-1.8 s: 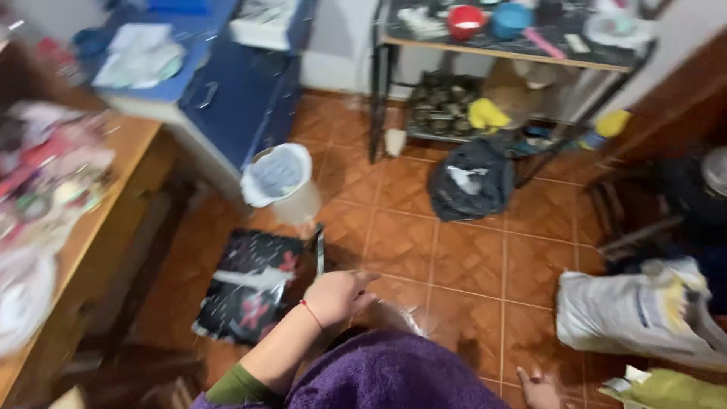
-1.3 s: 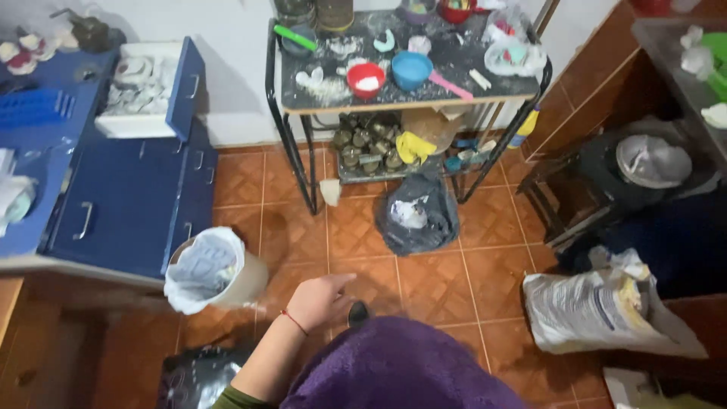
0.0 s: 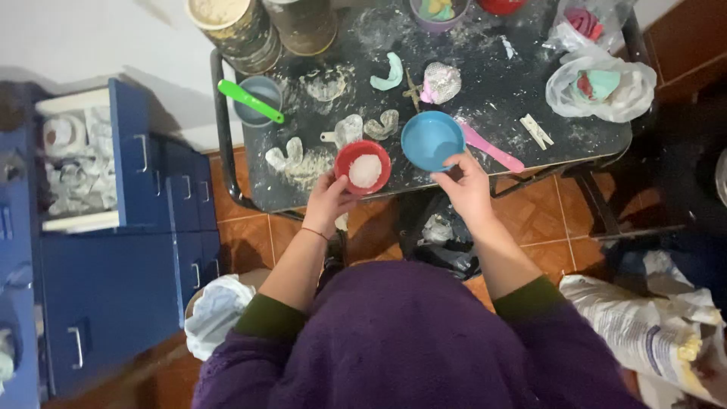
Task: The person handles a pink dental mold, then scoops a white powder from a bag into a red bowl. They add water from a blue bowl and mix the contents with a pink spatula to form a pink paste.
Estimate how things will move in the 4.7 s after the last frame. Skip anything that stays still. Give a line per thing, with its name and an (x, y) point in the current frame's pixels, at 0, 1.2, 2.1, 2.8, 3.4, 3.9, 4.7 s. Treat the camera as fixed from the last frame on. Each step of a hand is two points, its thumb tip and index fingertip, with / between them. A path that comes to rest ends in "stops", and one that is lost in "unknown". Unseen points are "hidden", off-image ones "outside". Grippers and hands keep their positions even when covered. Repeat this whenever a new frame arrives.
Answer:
red mixing bowl: (362, 167) (379, 173) (374, 173) (371, 170) (305, 156) (257, 155) (350, 156)
blue water bowl: (433, 141) (409, 155) (400, 145) (389, 137) (371, 48) (373, 11) (355, 15)
pink spatula: (492, 150) (492, 150) (492, 150) (492, 150) (492, 150) (492, 150) (476, 155)
left hand: (343, 178)/(343, 169) (342, 157)/(360, 149) (334, 160)/(353, 152) (328, 158)/(347, 151) (261, 144)/(293, 131) (219, 150)/(245, 136) (316, 151)/(336, 131)
right hand: (435, 177)/(446, 167) (395, 203)/(420, 188) (396, 200)/(420, 183) (395, 194)/(419, 175) (376, 85)/(394, 78) (367, 46)/(382, 41) (482, 167)/(490, 163)

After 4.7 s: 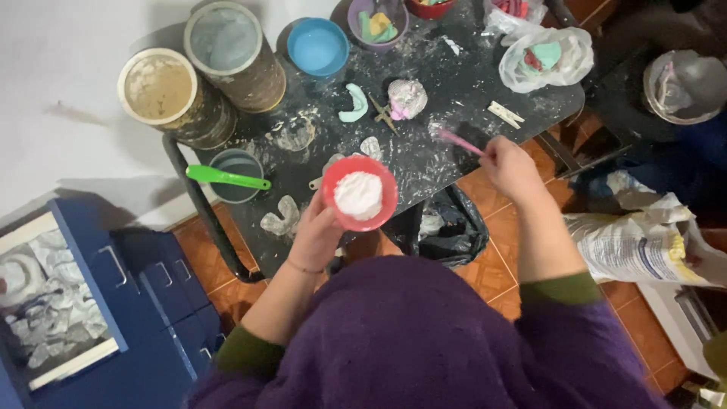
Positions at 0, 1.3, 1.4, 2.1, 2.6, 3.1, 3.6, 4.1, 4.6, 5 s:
red mixing bowl: (359, 193) (394, 196) (393, 196) (389, 197) (384, 197) (382, 197) (384, 197) (389, 199) (393, 195) (375, 180)
pink spatula: (473, 149) (393, 208) (395, 196) (381, 197) (391, 202) (387, 220) (387, 217) (387, 214) (388, 211) (398, 199)
left hand: (335, 207)/(341, 175) (362, 175)/(393, 167) (360, 174)/(393, 168) (355, 172)/(388, 169) (353, 171)/(386, 168) (352, 168)/(387, 168) (357, 169)/(392, 173) (363, 169)/(393, 171) (367, 168)/(397, 172) (344, 169)/(364, 157)
right hand: (485, 160)/(490, 154) (418, 199)/(426, 201) (419, 195)/(427, 197) (407, 193)/(414, 196) (414, 197)/(422, 202) (411, 217)/(417, 219) (409, 221)/(415, 223) (405, 212)/(410, 212) (414, 211)/(420, 214) (395, 196)/(425, 183)

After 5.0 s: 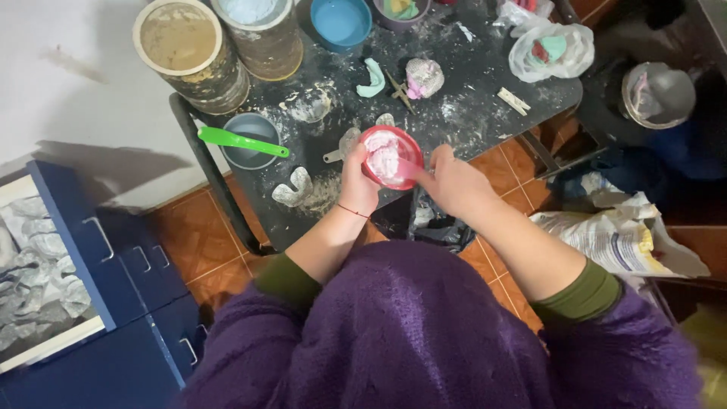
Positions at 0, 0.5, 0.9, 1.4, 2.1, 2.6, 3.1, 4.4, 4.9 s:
red mixing bowl: (390, 158) (348, 146) (312, 150) (320, 132) (374, 140) (376, 140) (376, 142) (322, 162) (328, 147)
blue water bowl: (341, 22) (341, 22) (348, 9) (360, 29) (426, 86) (426, 87) (424, 85) (351, 16) (335, 15)
pink spatula: (416, 174) (393, 173) (362, 172) (368, 155) (421, 175) (423, 174) (422, 176) (369, 187) (377, 172)
left hand: (361, 144)/(381, 134) (311, 137)/(334, 120) (276, 143)/(302, 129) (283, 126)/(308, 108) (340, 123)/(369, 113) (341, 125)/(372, 113) (341, 126)/(371, 114) (281, 153)/(310, 139) (292, 135)/(314, 121)
right hand: (412, 171)/(440, 162) (384, 77)/(390, 54) (349, 48)/(357, 39) (379, 83)/(395, 68) (440, 147)/(459, 123) (441, 146)/(460, 123) (438, 144)/(458, 120) (353, 51)/(366, 46) (354, 117)/(359, 96)

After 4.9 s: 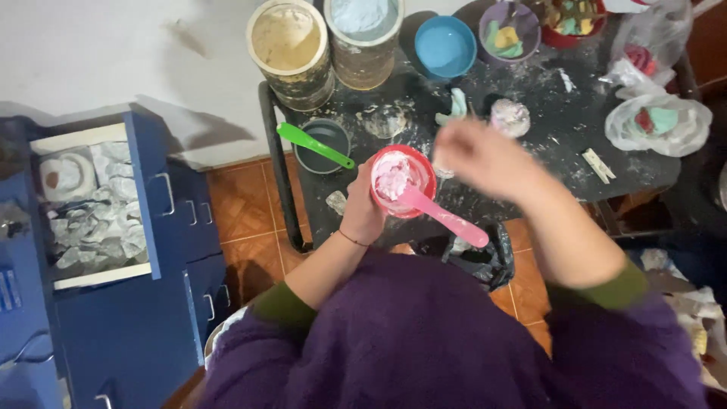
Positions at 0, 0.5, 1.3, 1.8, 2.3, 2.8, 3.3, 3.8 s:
red mixing bowl: (401, 182) (464, 202) (481, 198) (492, 233) (489, 204) (476, 195) (472, 196) (479, 182)
pink spatula: (445, 217) (494, 197) (520, 213) (518, 222) (524, 219) (499, 216) (471, 231) (484, 216)
left hand: (370, 165)/(392, 153) (441, 179)/(464, 166) (471, 175)/(486, 164) (494, 192)/(507, 203) (483, 185)/(500, 176) (465, 175)/(472, 153) (460, 180)/(470, 150) (466, 179)/(472, 143)
right hand: (436, 163)/(445, 140) (514, 209)/(522, 211) (529, 237)/(548, 236) (542, 230)/(529, 209) (531, 228)/(541, 230) (497, 221)/(499, 223) (473, 256)/(469, 225) (489, 235)/(487, 215)

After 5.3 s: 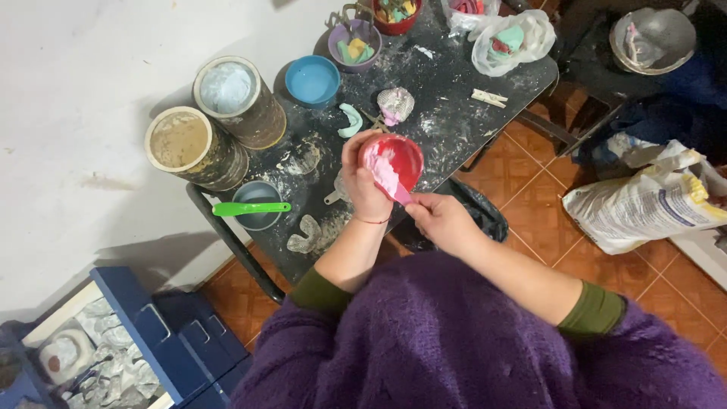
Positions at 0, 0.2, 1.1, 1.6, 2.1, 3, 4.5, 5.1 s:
red mixing bowl: (391, 166) (391, 161) (387, 153) (395, 158) (412, 166) (398, 161) (402, 167) (401, 167)
pink spatula: (404, 198) (413, 189) (396, 183) (417, 154) (428, 146) (426, 162) (448, 147) (441, 156)
left hand: (369, 164)/(369, 136) (375, 173)/(370, 134) (383, 158)/(369, 119) (385, 156)/(376, 117) (388, 158)/(397, 129) (375, 159)/(368, 131) (397, 171)/(399, 136) (393, 163)/(387, 135)
right hand: (411, 207)/(406, 203) (420, 198)/(410, 195) (418, 207)/(399, 174) (449, 166)/(431, 149) (468, 164)/(444, 134) (446, 190)/(427, 165) (469, 155)/(455, 137) (461, 173)/(448, 157)

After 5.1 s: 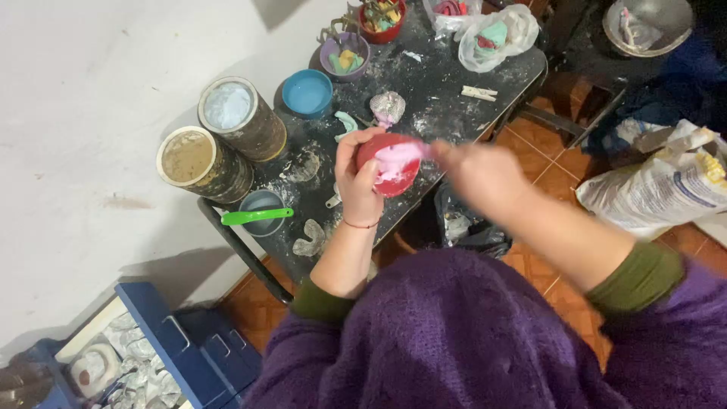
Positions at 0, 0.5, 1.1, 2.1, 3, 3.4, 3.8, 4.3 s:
red mixing bowl: (389, 165) (393, 162) (393, 163) (405, 167) (387, 160) (398, 169) (389, 162) (382, 169)
pink spatula: (427, 151) (424, 177) (418, 163) (443, 148) (412, 193) (439, 175) (445, 183) (462, 192)
left hand: (379, 161)/(373, 136) (372, 176)/(363, 138) (372, 160)/(377, 126) (399, 179)/(398, 133) (368, 174)/(355, 138) (357, 152)/(379, 140) (357, 151)/(371, 137) (350, 156)/(365, 139)
right hand: (447, 166)/(434, 152) (433, 187)/(424, 179) (435, 189)/(417, 172) (464, 151)/(454, 137) (423, 195)/(410, 202) (465, 185)/(441, 174) (476, 195)/(469, 184) (476, 194)/(470, 205)

